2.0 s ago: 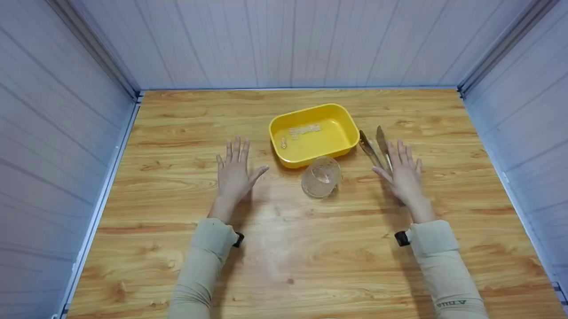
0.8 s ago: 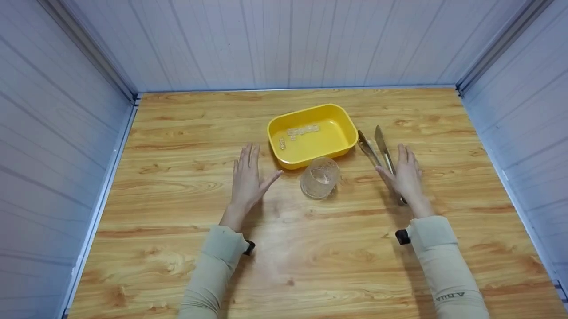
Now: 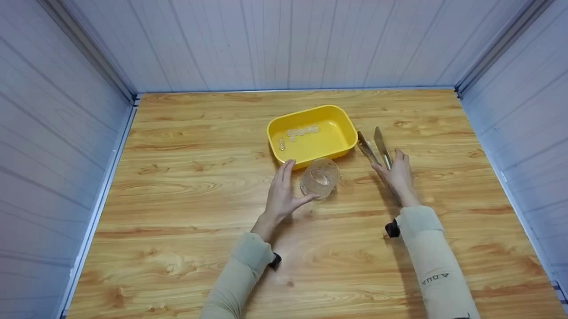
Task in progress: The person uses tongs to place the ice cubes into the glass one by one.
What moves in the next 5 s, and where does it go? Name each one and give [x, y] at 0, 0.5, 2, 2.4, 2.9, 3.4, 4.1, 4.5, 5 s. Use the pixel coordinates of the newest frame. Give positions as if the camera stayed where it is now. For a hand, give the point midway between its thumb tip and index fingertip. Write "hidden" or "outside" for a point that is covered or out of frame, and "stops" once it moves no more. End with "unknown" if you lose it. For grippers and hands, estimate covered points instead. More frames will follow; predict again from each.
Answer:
clear drinking glass: [319, 178] [320, 179] [322, 177] [321, 176] [321, 177] [319, 180] [316, 185] [314, 190] [313, 196]
metal tongs: [380, 159] [380, 160] [381, 160] [381, 159] [384, 161] [389, 161] [394, 152] [388, 146] [372, 135]
left hand: [303, 176] [314, 178] [319, 175] [318, 174] [317, 175] [316, 178] [314, 183] [312, 188] [311, 194]
right hand: [382, 154] [380, 157] [379, 159] [379, 158] [381, 162] [387, 162] [392, 155] [385, 149] [370, 139]

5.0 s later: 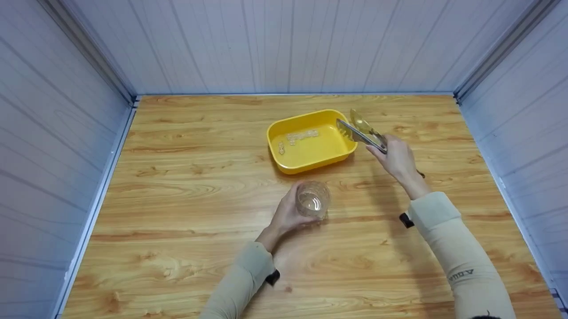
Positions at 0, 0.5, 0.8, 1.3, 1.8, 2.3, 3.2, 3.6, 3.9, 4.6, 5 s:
metal tongs: [372, 140] [358, 134] [354, 134] [344, 132] [339, 132] stops
right hand: [370, 143] [357, 138] [353, 136] [345, 137] [339, 136] stops

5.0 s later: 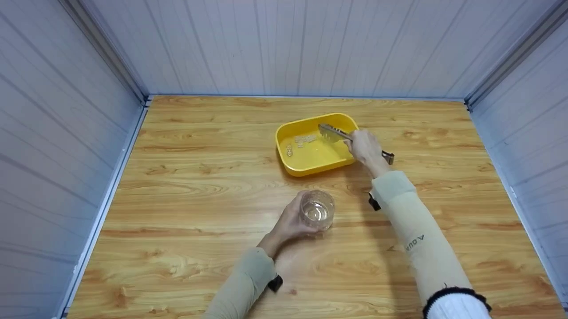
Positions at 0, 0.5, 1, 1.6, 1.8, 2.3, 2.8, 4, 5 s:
metal tongs: [344, 136] [352, 135] [359, 141] [362, 158] [362, 166] [361, 185] [360, 199] [359, 202] [360, 187]
right hand: [345, 140] [351, 137] [357, 145] [358, 160] [359, 169] [359, 188] [358, 201] [356, 204] [357, 191]

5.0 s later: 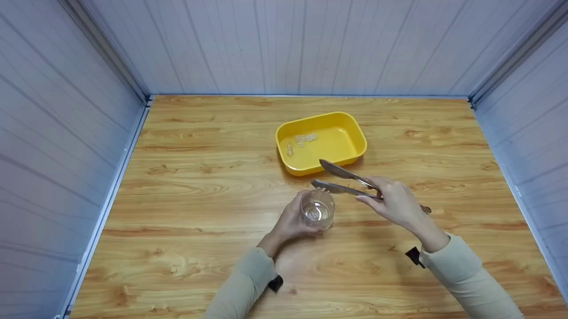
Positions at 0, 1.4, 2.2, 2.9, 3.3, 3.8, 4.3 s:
metal tongs: [359, 187] [351, 145] [345, 138] [341, 138] stops
right hand: [356, 190] [348, 147] [344, 144] [339, 144] stops

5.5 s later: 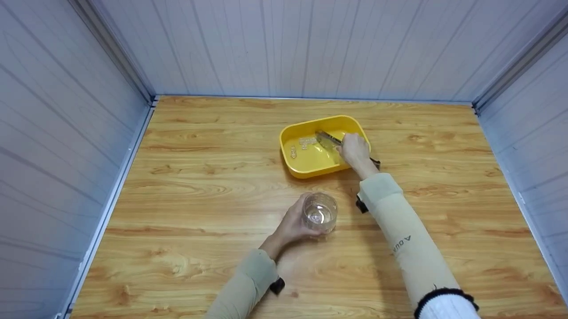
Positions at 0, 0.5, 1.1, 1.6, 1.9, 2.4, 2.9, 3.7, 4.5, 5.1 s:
metal tongs: [338, 143] [340, 143] [342, 143] [346, 143] [348, 143] [354, 145] [356, 151] [363, 165] [367, 186] [366, 202]
right hand: [337, 146] [340, 148] [342, 149] [344, 148] [347, 149] [350, 149] [352, 154] [357, 166] [364, 189] [363, 205]

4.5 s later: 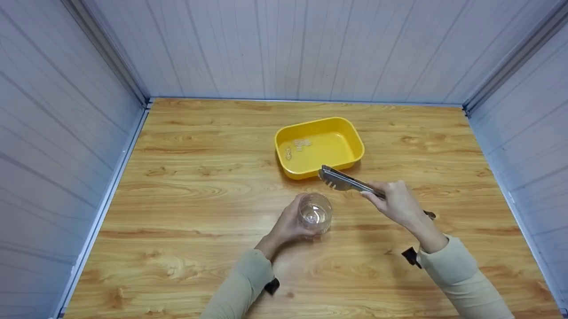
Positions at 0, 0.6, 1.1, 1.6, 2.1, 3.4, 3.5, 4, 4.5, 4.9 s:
metal tongs: [361, 186] [360, 202] [360, 206] [360, 204] [359, 194] [343, 146] [341, 145] [334, 142] [331, 142] [329, 143]
right hand: [358, 188] [357, 204] [357, 207] [357, 206] [357, 197] [342, 151] [340, 150] [334, 148] [332, 147] [330, 146]

